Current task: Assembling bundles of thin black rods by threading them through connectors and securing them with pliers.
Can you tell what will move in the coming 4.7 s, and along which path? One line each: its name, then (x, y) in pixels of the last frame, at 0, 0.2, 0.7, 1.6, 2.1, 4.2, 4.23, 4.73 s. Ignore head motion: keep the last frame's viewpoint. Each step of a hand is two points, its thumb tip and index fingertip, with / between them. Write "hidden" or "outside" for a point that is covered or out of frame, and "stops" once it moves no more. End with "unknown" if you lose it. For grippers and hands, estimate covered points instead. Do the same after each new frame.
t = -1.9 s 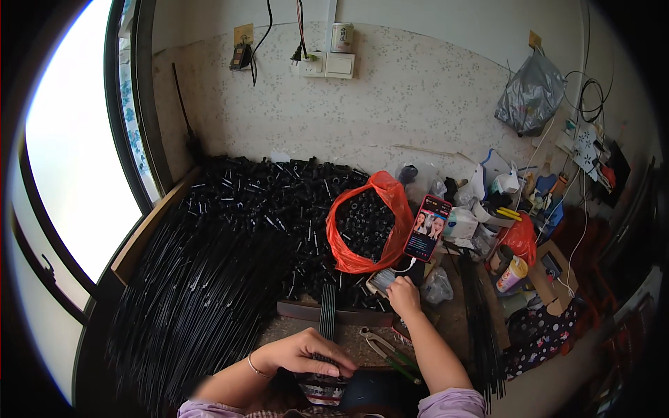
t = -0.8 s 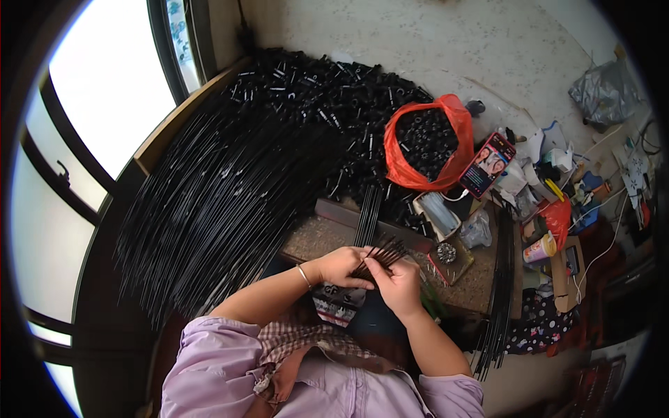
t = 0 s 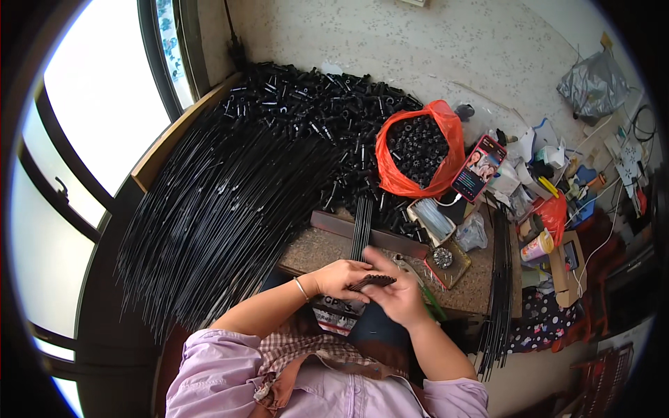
bundle of thin black rods: (358, 261) (367, 249) (398, 220) (349, 262) (334, 279) (351, 257) stops
thin silver wire: hidden hidden hidden (396, 298) (378, 310) hidden hidden hidden
left hand: (374, 308)/(386, 289) (386, 304)/(389, 292) (422, 286)/(432, 277) (394, 299)/(400, 289) (384, 330)/(391, 313) (343, 303)/(368, 261) stops
right hand: (373, 291)/(367, 279) (387, 293)/(376, 282) (448, 223)/(450, 222) (421, 304)/(413, 293) (402, 325)/(392, 312) (396, 224)/(393, 222) stops

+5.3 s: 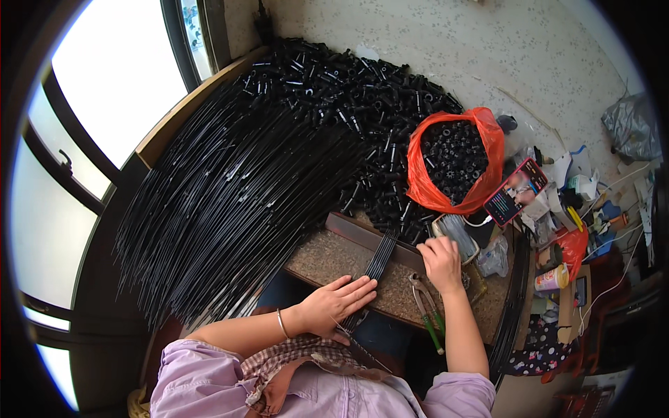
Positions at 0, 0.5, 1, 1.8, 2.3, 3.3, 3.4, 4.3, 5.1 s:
bundle of thin black rods: (363, 293) (365, 292) (366, 305) (370, 297) (373, 292) (358, 308) (354, 310) (392, 369) (423, 363)
thin silver wire: (367, 353) (346, 353) hidden hidden hidden (377, 357) (371, 354) hidden hidden
thin silver wire: hidden hidden (457, 241) (408, 241) (404, 238) (390, 252) hidden hidden hidden
left hand: (350, 340)/(381, 299) (348, 324)/(383, 303) (343, 356)/(383, 318) unknown
right hand: (430, 261)/(427, 256) (416, 255)/(415, 248) (465, 262)/(469, 262) (428, 259)/(425, 255) (423, 251)/(421, 249) (402, 280)/(407, 253) (385, 337)/(390, 277) outside (422, 379)/(415, 364)

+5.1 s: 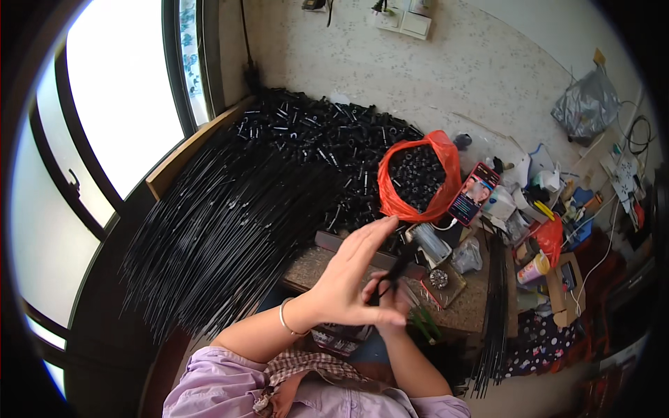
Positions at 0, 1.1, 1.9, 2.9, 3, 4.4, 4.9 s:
bundle of thin black rods: (389, 280) (385, 281) (344, 332) (331, 329) (332, 325) (346, 326) (348, 326)
black tubular plastic connector: hidden (372, 146) (333, 259) (317, 276) (316, 277) (332, 278) (332, 279)
left hand: (405, 321)/(397, 238) (380, 161)/(380, 154) (343, 267)/(339, 258) (343, 290)/(348, 282) (342, 291)/(347, 281) (353, 296)/(355, 291) (349, 300)/(351, 296)
right hand: (392, 293)/(385, 285) (404, 260)/(397, 260) (377, 300)/(374, 299) (356, 297)/(361, 294) (356, 297)/(361, 292) (364, 299)/(355, 294) (363, 303)/(352, 303)

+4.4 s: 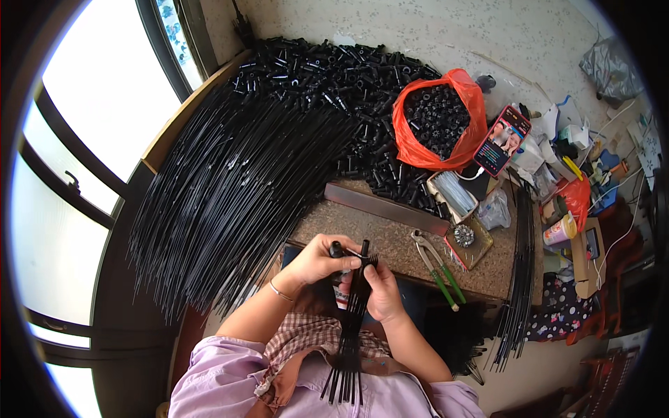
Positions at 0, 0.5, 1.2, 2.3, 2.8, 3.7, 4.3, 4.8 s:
bundle of thin black rods: (354, 311) (356, 313) (349, 320) (334, 329) (318, 329) (314, 326) (323, 323) (353, 345)
black tubular plastic connector: (337, 252) (336, 254) (362, 241) (352, 272) (350, 274) (342, 283) (353, 275) (351, 324)
thin silver wire: (368, 259) (358, 274) hidden hidden hidden hidden hidden hidden
left hand: (363, 275)/(367, 268) (358, 282)/(361, 275) (378, 271)/(386, 253) (348, 315)/(357, 286) (336, 303)/(337, 293) (328, 300)/(325, 298) (345, 309)/(348, 286) (345, 335)/(351, 322)
right hand: (378, 278)/(366, 271) (376, 284)/(363, 283) (372, 290)/(371, 292) (363, 300)/(360, 294) (352, 306)/(346, 289) (346, 315)/(336, 291) (356, 304)/(352, 286) (364, 335)/(359, 308)

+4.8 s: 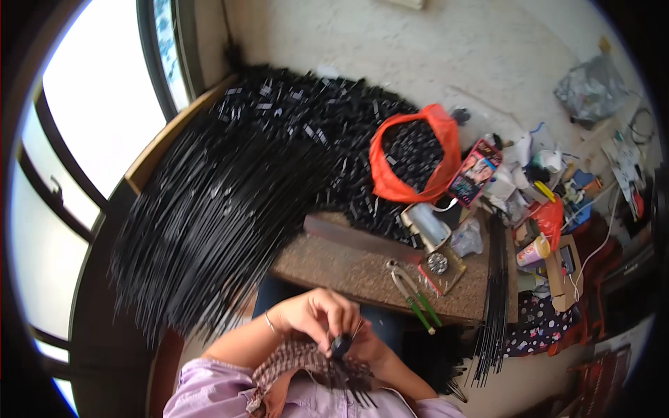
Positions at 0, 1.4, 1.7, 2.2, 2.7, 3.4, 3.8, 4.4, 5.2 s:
bundle of thin black rods: (343, 364) (340, 304) (341, 292) (366, 296) (339, 320) (272, 313) (293, 313) (291, 296) (266, 319)
green-handled pliers: (413, 295) (413, 295) (413, 295) (413, 295) (400, 294) (402, 295) (366, 323) (372, 301) (372, 336)
black tubular plastic connector: (341, 345) (350, 272) (347, 271) (372, 275) (354, 310) (283, 299) (305, 300) (310, 267) (289, 295)
left hand: (336, 354)/(342, 343) (360, 312)/(362, 297) (361, 304)/(361, 292) (382, 314)/(385, 302) (371, 351)/(371, 316) (330, 379)/(303, 271) (333, 384)/(332, 292) (354, 373)/(350, 280) (304, 407)/(324, 318)
right hand: (352, 354)/(346, 330) (353, 310)/(367, 307) (352, 303)/(374, 280) (386, 327)/(396, 320) (409, 356)/(414, 337) (401, 399)/(403, 388) (357, 411)/(351, 388) (383, 373)/(399, 342) outside/(332, 403)

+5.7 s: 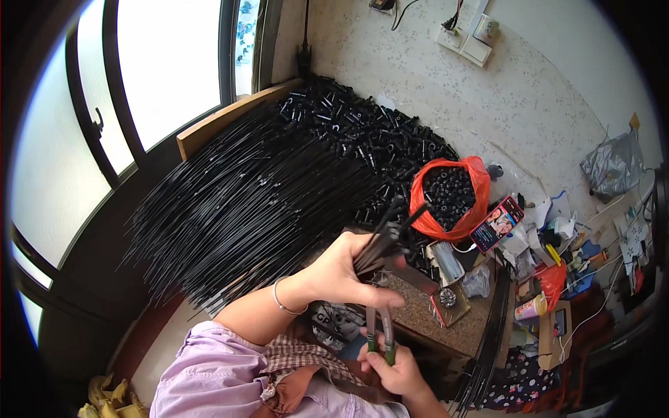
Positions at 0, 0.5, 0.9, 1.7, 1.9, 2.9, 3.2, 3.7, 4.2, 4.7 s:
bundle of thin black rods: (372, 257) (373, 258) (361, 269) (372, 254) (382, 252) (414, 238) (399, 250) (377, 258) (372, 256) (416, 241)
green-handled pliers: (379, 326) (375, 327) (383, 323) (426, 292) (413, 300) (374, 325) (405, 313) (410, 307) (386, 334) (382, 310)
black tubular plastic connector: (390, 238) (387, 238) (372, 251) (384, 240) (393, 238) (422, 230) (411, 240) (394, 253) (386, 248) (417, 230)
left hand: (402, 316)/(403, 279) (406, 305)/(404, 279) (404, 308)/(399, 269) (402, 295)/(398, 275) (407, 294)/(398, 278) (445, 267)/(437, 260) (430, 317)/(425, 263) (406, 319)/(405, 270) (406, 312)/(396, 280) (448, 279)/(436, 251)
right hand: (375, 368)/(372, 346) (363, 357)/(361, 351) (372, 354)/(376, 347) (444, 356)/(449, 326) (453, 344)/(455, 333) (435, 360)/(420, 357) (438, 334)/(457, 313) (430, 327)/(444, 311) (391, 363)/(379, 334) (409, 320)/(408, 323)

